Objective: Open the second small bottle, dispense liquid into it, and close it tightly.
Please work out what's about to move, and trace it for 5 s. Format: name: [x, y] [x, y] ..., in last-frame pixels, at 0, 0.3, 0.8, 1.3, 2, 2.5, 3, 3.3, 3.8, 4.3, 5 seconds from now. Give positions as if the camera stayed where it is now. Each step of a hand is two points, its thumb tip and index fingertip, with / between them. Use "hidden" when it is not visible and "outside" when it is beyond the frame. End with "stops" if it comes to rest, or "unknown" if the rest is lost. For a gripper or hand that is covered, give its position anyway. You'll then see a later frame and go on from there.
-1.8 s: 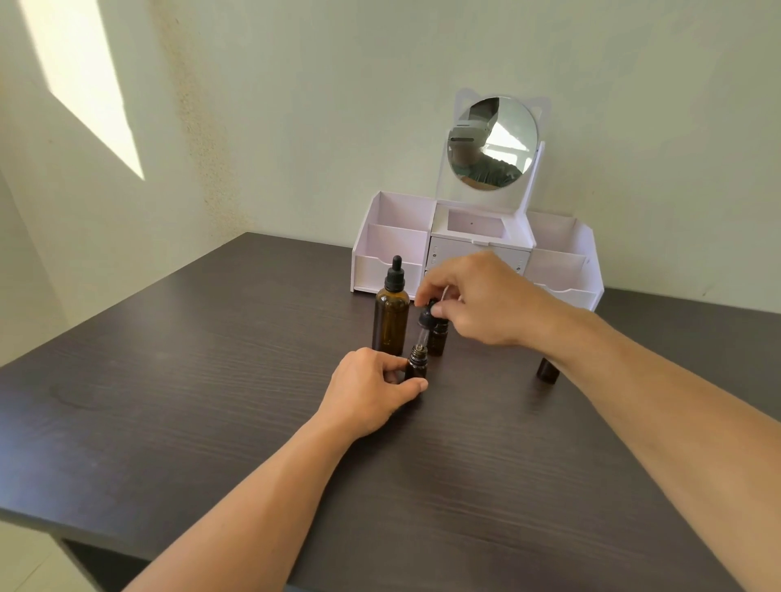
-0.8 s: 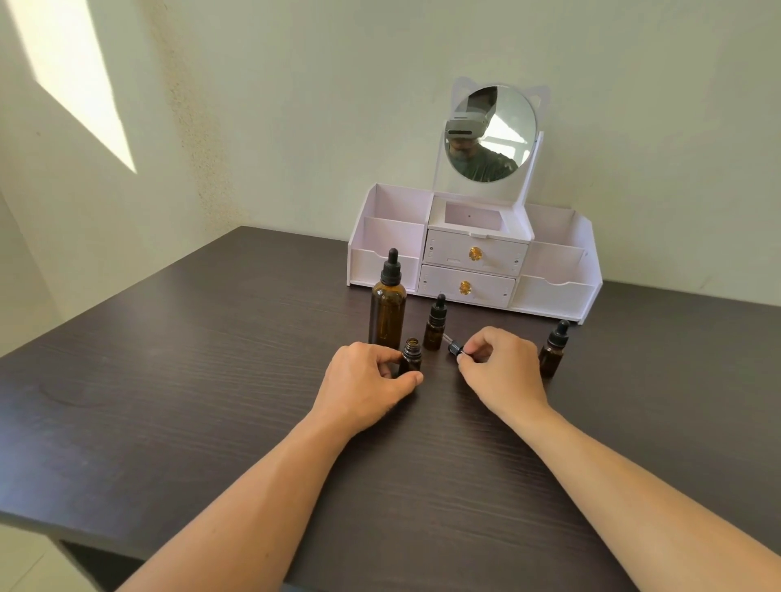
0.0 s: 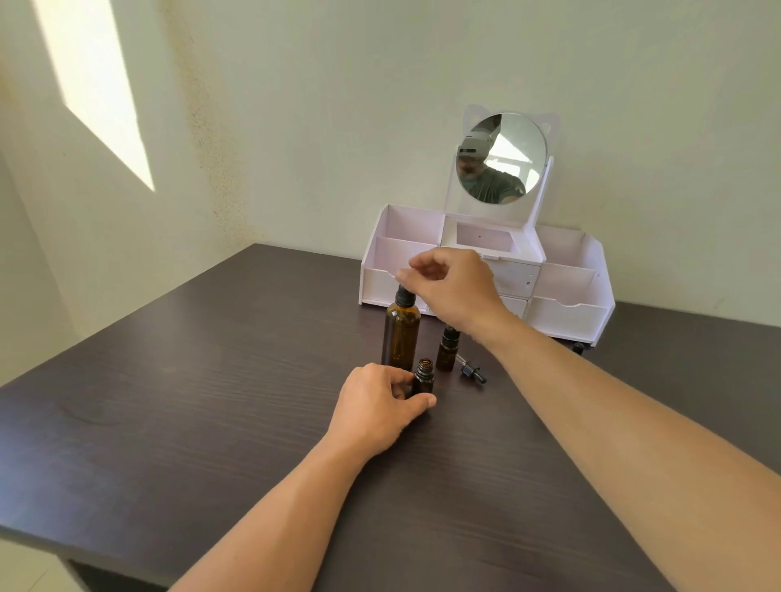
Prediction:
large black dropper with long glass pipette: [405, 294] [405, 295] [407, 285] [408, 282] [445, 243] [444, 285] [446, 293] [442, 298] [442, 295] [440, 295] [419, 240]
right hand: [398, 270]/[407, 265] [397, 269]/[401, 269] [402, 262]/[402, 261] [399, 259]/[399, 262] [433, 214]/[438, 219] [432, 258]/[437, 261] [432, 266]/[436, 267] [430, 271]/[432, 273] [428, 270]/[432, 272] [426, 271]/[430, 273] [408, 213]/[413, 219]

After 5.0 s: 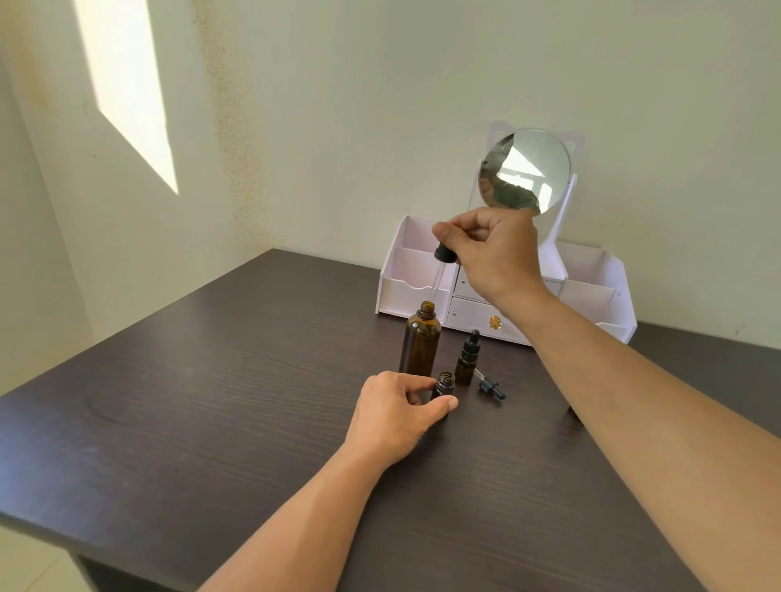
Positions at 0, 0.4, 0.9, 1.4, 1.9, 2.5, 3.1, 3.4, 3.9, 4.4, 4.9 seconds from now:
large black dropper with long glass pipette: [447, 253] [434, 288] [434, 291] [473, 233] [474, 298] [468, 306] [451, 246] [434, 283] [426, 310] [427, 307] [430, 298]
right hand: [436, 226]/[440, 232] [429, 262]/[427, 266] [427, 263]/[428, 265] [470, 200]/[473, 207] [461, 271]/[471, 279] [453, 278]/[462, 284] [438, 218]/[447, 227] [425, 258]/[427, 265] [417, 288]/[423, 288] [424, 285]/[422, 284] [428, 278]/[426, 278]

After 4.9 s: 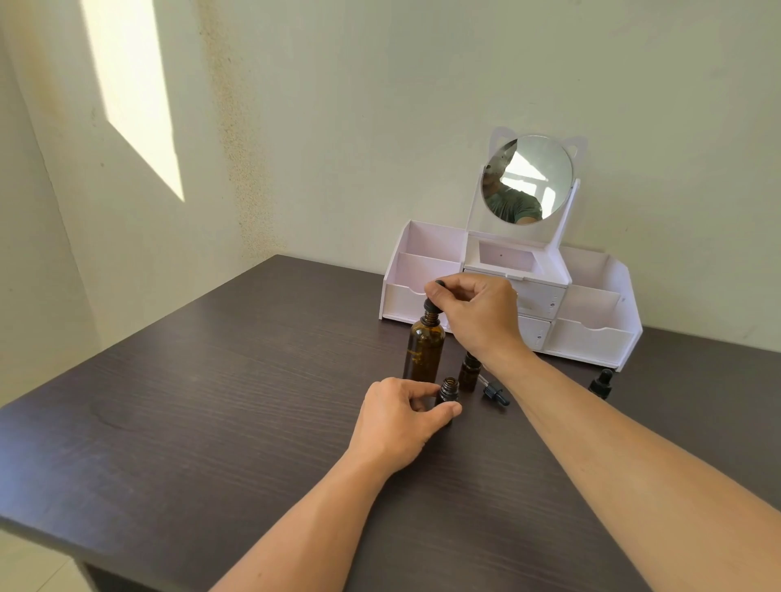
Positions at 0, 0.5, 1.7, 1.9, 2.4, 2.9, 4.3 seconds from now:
large black dropper with long glass pipette: [433, 304] [442, 284] [469, 320] [468, 320] [498, 268] [468, 245] [459, 245]
right hand: [431, 284]/[429, 284] [441, 266]/[438, 267] [463, 298]/[459, 297] [464, 298]/[459, 299] [498, 244]/[496, 244] [470, 223]/[467, 222] [460, 224]/[457, 227]

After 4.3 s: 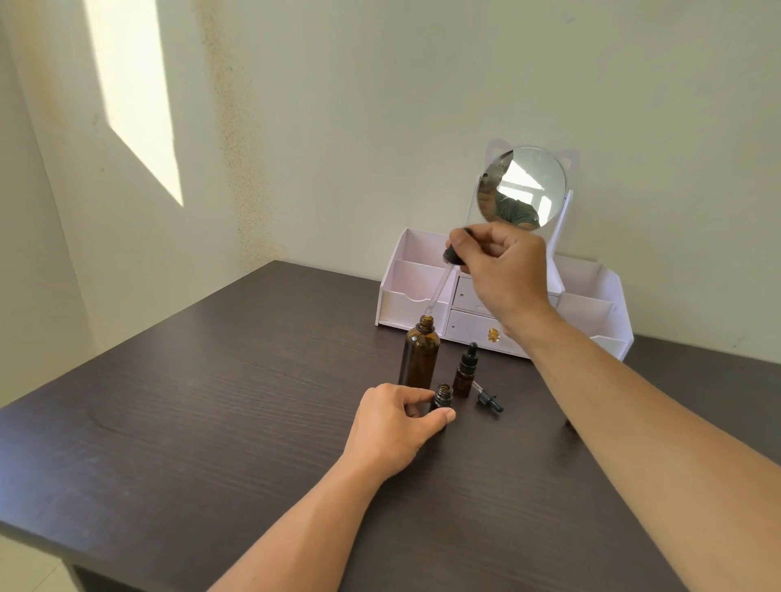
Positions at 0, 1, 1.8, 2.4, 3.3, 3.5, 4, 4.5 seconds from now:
large black dropper with long glass pipette: [454, 254] [465, 326] [535, 289] [513, 389] [514, 389] [515, 384] [540, 342] [512, 339]
right hand: [455, 234]/[452, 236] [461, 306]/[457, 309] [542, 268]/[537, 269] [524, 398]/[521, 393] [525, 397]/[523, 399] [524, 391]/[524, 391] [555, 343]/[548, 330] [528, 329]/[510, 324]

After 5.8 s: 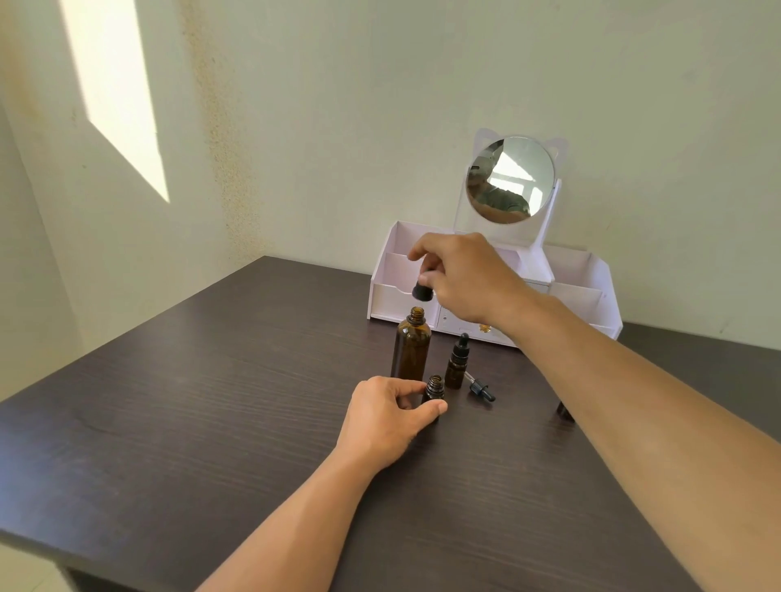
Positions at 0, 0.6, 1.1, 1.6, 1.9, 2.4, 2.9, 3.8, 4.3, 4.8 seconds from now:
small black dropper cap: [478, 388] [478, 388] [492, 373] [465, 353] [446, 363] [437, 376] stops
large black dropper with long glass pipette: [423, 290] [418, 309] stops
left hand: [441, 389]/[421, 362] [443, 390]/[420, 364] [442, 392]/[421, 364] [443, 393]/[422, 365] [443, 394]/[421, 366] [443, 394]/[421, 367] [443, 394]/[421, 367] [441, 398]/[427, 376] [444, 400]/[430, 382] [447, 404]/[424, 374]
right hand: [427, 270]/[410, 253] [469, 335]/[476, 321] [499, 381]/[499, 368] [474, 336]/[457, 333] [443, 354]/[433, 339] [418, 362]/[442, 363] [422, 365]/[446, 367] [437, 389]/[423, 370] [428, 384]/[430, 369] [468, 418]/[457, 388]

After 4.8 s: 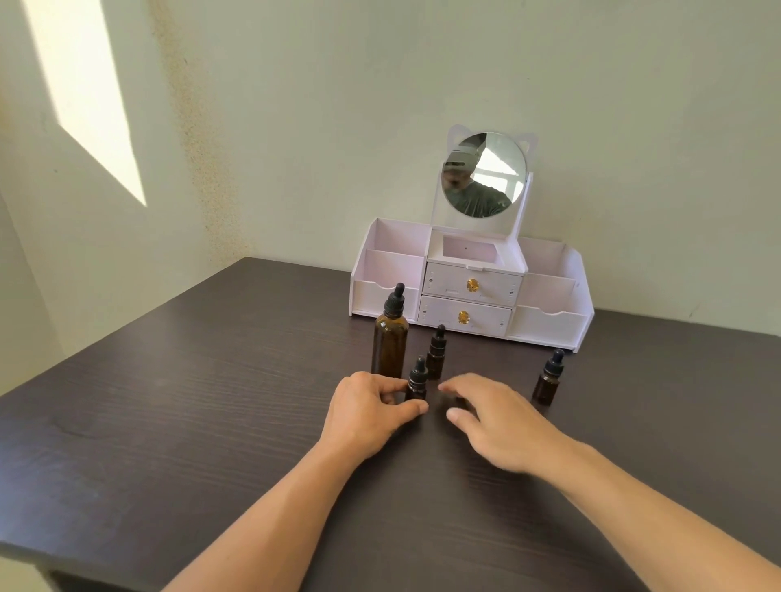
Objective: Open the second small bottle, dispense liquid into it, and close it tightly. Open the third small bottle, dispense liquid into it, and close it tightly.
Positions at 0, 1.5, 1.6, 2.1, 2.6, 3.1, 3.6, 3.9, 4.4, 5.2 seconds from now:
small amber glass bottle: [415, 393] [480, 376] stops
small black dropper cap: [419, 371] [485, 351] stops
small amber glass bottle: [545, 388] [545, 388] [545, 388] [537, 394] [445, 391] [413, 385] [413, 387] [412, 386] [413, 386] [399, 382]
small black dropper cap: [554, 364] [554, 364] [554, 364] [545, 374] [449, 371] [416, 361] [414, 365] [415, 366] [417, 356] [429, 380]
left hand: [425, 394]/[404, 366] [531, 395]/[524, 382] [542, 388]/[530, 358] [556, 394]/[534, 383] [460, 393]/[443, 380] [424, 388]/[408, 401] [424, 388]/[401, 400] [426, 388]/[406, 403] [425, 386]/[408, 396] [413, 380]/[399, 370]
right hand: [445, 407]/[435, 379] [584, 422]/[608, 389] [590, 422]/[606, 389] [590, 420]/[607, 388] [521, 392]/[512, 378] [397, 367]/[412, 355] [432, 366]/[396, 360] [413, 356]/[406, 360] [424, 350]/[403, 349] [433, 384]/[434, 383]

